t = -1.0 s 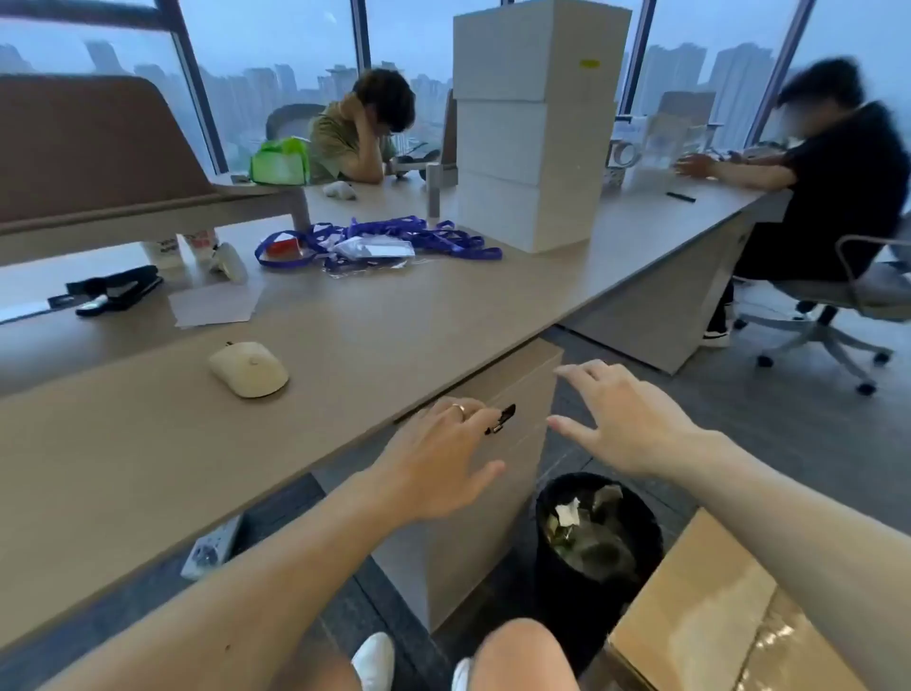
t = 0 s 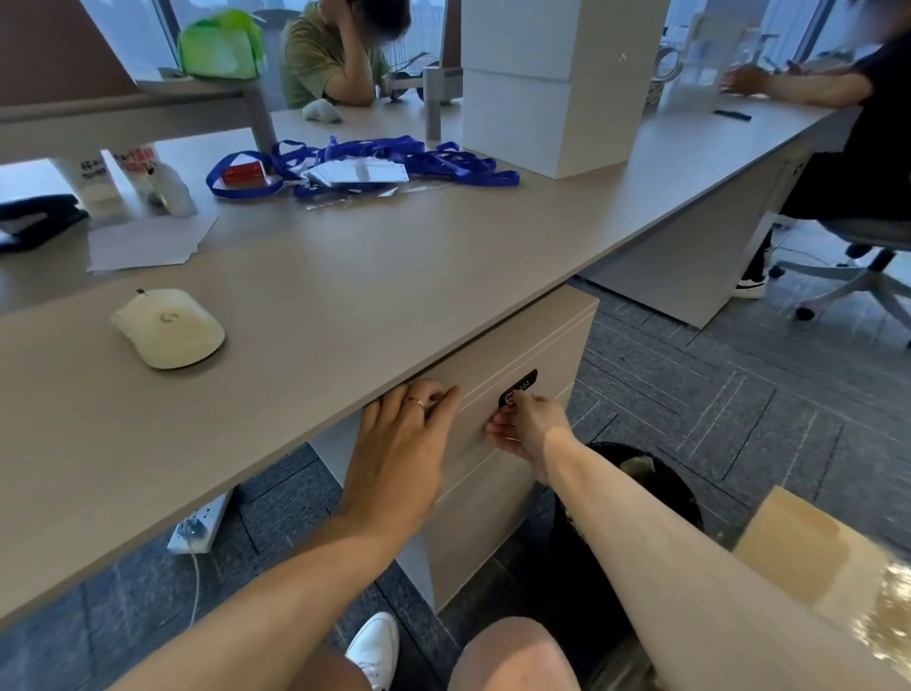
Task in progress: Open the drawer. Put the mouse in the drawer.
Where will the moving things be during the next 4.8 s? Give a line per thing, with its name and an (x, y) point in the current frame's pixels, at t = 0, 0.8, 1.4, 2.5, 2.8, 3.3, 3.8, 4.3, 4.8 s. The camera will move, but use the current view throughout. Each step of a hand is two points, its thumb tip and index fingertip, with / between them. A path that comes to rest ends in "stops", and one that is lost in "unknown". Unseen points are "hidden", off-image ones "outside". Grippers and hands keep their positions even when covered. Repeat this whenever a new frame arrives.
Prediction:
light wooden drawer with black lock: (510, 396) (579, 459) (620, 499) (601, 504) stops
cream wireless mouse: (169, 329) (169, 329) (169, 329) (169, 329) (169, 329) (147, 333) (503, 281) (639, 380) (574, 439)
left hand: (417, 453)/(455, 395) (454, 446)/(459, 392) (501, 452)/(456, 386) outside outside outside (269, 397)/(265, 326) (524, 451)/(524, 373) (508, 451)/(491, 365)
right hand: (518, 394)/(503, 410) (636, 483)/(607, 479) (706, 535)/(676, 541) (173, 280)/(220, 223) (44, 349)/(96, 269) (112, 344)/(110, 300) (498, 315)/(486, 256) (628, 396)/(629, 351) (580, 453)/(585, 407)

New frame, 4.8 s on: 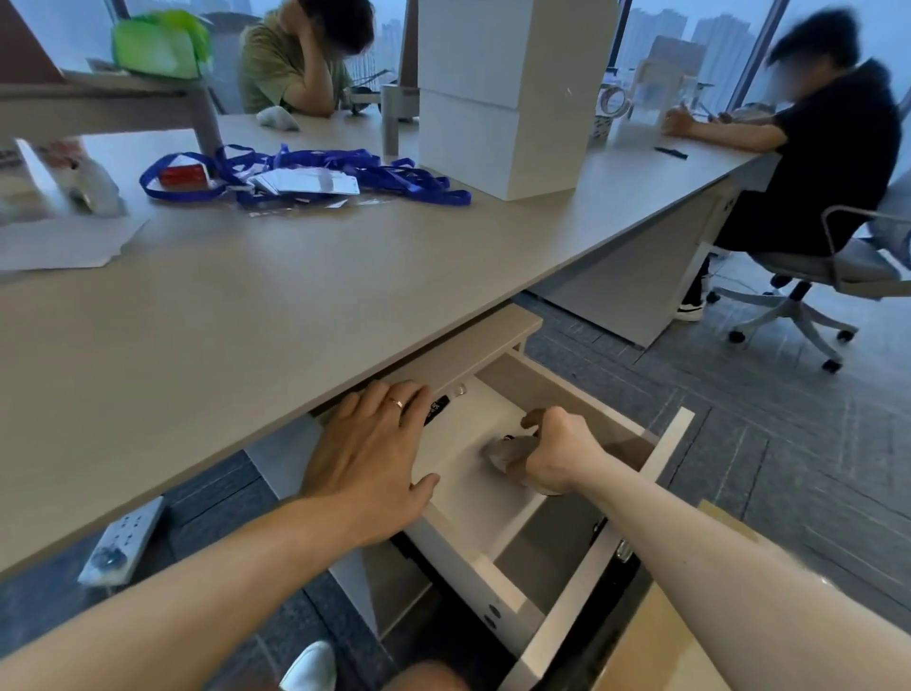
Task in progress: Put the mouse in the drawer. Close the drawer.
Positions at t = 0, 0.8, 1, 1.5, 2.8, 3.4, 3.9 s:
light wooden drawer with black lock: (541, 520) (541, 520) (541, 520) (562, 531) (452, 420) (443, 418) (455, 415)
cream wireless mouse: (515, 456) (506, 466) (501, 466) (515, 480) hidden hidden hidden
left hand: (446, 470)/(431, 382) (442, 476)/(427, 386) (445, 474)/(428, 386) (451, 482)/(422, 389) (384, 476)/(399, 413) (343, 464)/(391, 411) (342, 471)/(396, 405)
right hand: (521, 470)/(528, 424) (506, 492)/(541, 454) (509, 493)/(537, 452) (625, 451)/(705, 435) (467, 400)/(479, 389) (457, 400)/(456, 390) (485, 401)/(488, 388)

